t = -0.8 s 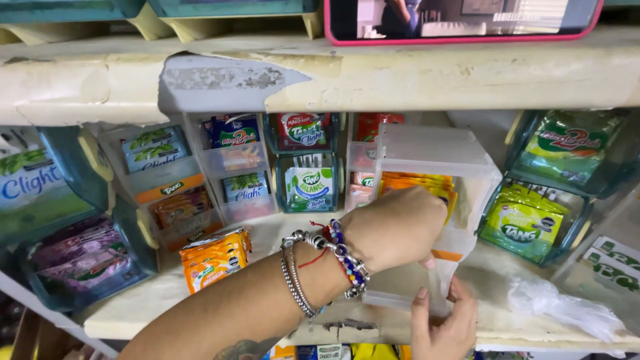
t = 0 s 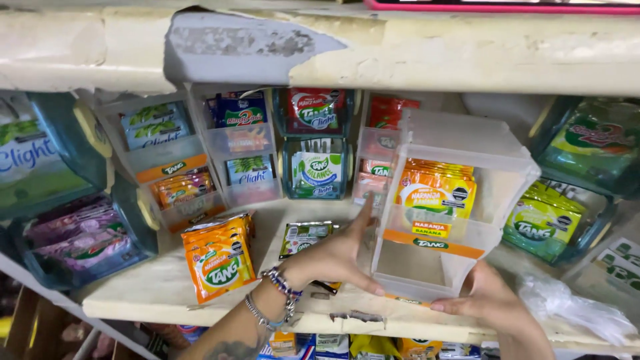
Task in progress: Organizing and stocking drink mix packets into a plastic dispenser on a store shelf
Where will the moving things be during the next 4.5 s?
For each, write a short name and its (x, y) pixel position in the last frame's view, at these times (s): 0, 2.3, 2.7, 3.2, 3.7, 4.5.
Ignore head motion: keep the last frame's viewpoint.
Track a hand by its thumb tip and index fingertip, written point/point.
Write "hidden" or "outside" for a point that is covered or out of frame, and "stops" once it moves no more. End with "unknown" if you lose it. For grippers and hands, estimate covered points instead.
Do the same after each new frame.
yellow-orange Tang packet: hidden (297, 242) (298, 271) (298, 262) (361, 292) (446, 191)
left hand: (383, 296)/(367, 193) (285, 236)/(283, 233) (291, 305)/(291, 285) (296, 286)/(287, 281) (319, 284)/(328, 278) (429, 251)/(452, 221)
right hand: (436, 306)/(433, 250) (396, 322)/(390, 322) (359, 329)/(358, 325) (365, 327)/(364, 320) (395, 296)/(407, 281) (505, 191)/(475, 175)

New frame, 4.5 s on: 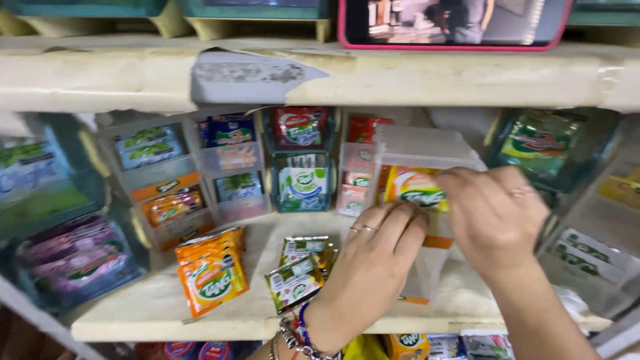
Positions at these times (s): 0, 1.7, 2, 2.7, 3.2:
clear plastic two-tier Tang dispenser: (425, 212) (420, 172) (403, 176) (396, 227) (401, 228)
right hand: (462, 186)/(439, 176) (421, 227)/(422, 207) (417, 240)/(425, 214) (419, 278)/(416, 252) (414, 275)/(415, 243)

